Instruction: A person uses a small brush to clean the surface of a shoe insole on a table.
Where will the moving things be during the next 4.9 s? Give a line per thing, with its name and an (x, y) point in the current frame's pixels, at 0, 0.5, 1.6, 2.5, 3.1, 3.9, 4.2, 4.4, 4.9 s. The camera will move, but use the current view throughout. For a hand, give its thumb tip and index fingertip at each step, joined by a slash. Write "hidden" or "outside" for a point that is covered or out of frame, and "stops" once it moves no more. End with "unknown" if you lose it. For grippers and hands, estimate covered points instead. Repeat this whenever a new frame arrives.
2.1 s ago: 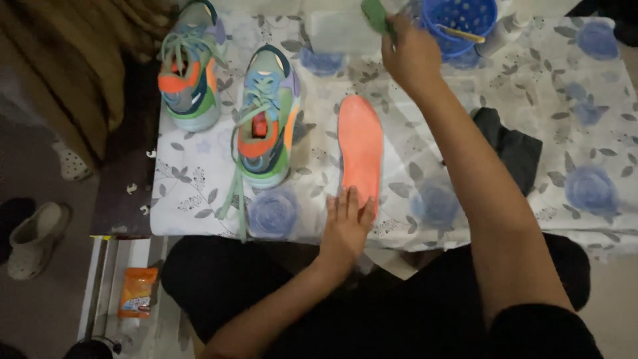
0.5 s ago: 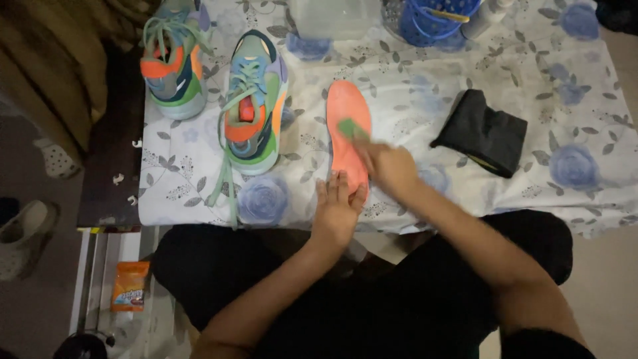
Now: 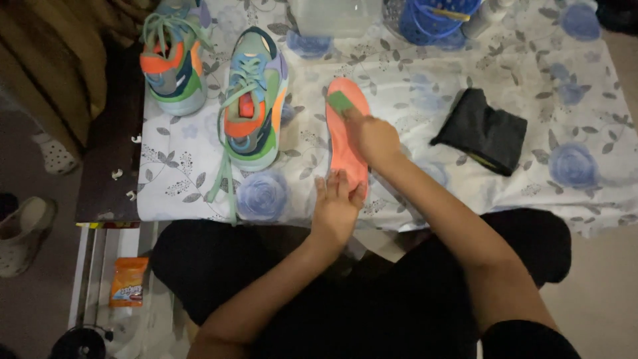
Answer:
small green brush: (342, 105) (335, 110) (356, 102) (350, 160) (358, 195) (351, 152) (353, 193) (347, 171) (356, 194)
left hand: (363, 199)/(362, 183) (358, 191)/(357, 186) (356, 193)/(359, 186) (359, 194)/(357, 184) (353, 209)/(345, 164) (356, 213)/(327, 164) (354, 217)/(326, 161) stops
right hand: (349, 131)/(347, 112) (346, 134)/(342, 119) (358, 121)/(358, 109) (363, 183)/(361, 173) (369, 210)/(365, 205) (356, 178)/(353, 161) (365, 218)/(364, 207) (357, 198)/(354, 186) (368, 218)/(364, 205)

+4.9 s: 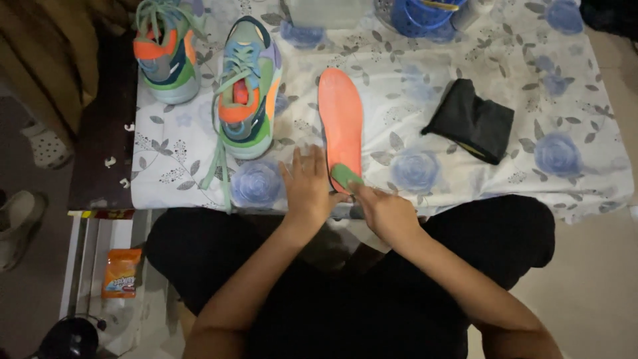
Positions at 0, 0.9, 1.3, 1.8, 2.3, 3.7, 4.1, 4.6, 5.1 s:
small green brush: (347, 177) (345, 81) (353, 133) (342, 132) (329, 114) (343, 117) (329, 78) (327, 89) (358, 112)
left hand: (350, 202)/(319, 148) (350, 196)/(326, 145) (350, 194)/(326, 146) (348, 195)/(324, 147) (351, 197)/(310, 140) (356, 201)/(350, 162) (359, 199)/(355, 164) stops
right hand: (358, 200)/(355, 188) (352, 102)/(349, 88) (368, 153)/(365, 144) (359, 154)/(354, 138) (338, 145)/(338, 141) (354, 140)/(349, 123) (338, 97)/(337, 88) (335, 115)/(339, 111) (366, 130)/(363, 120)

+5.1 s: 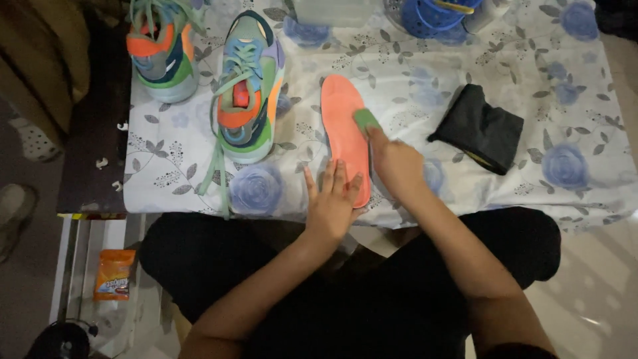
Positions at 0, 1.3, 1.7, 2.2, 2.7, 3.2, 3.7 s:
small green brush: (367, 122) (371, 175) (363, 207) (363, 3) outside (361, 199) (367, 211)
left hand: (366, 210)/(361, 174) (354, 221)/(352, 156) (347, 216)/(351, 158) (354, 198)/(354, 185) (340, 203)/(347, 200) (354, 212)/(332, 143) (359, 212)/(341, 156)
right hand: (375, 142)/(371, 130) (379, 198)/(373, 181) (374, 231)/(369, 218) (369, 23)/(375, 10) outside (377, 225)/(367, 209) (386, 247)/(370, 214)

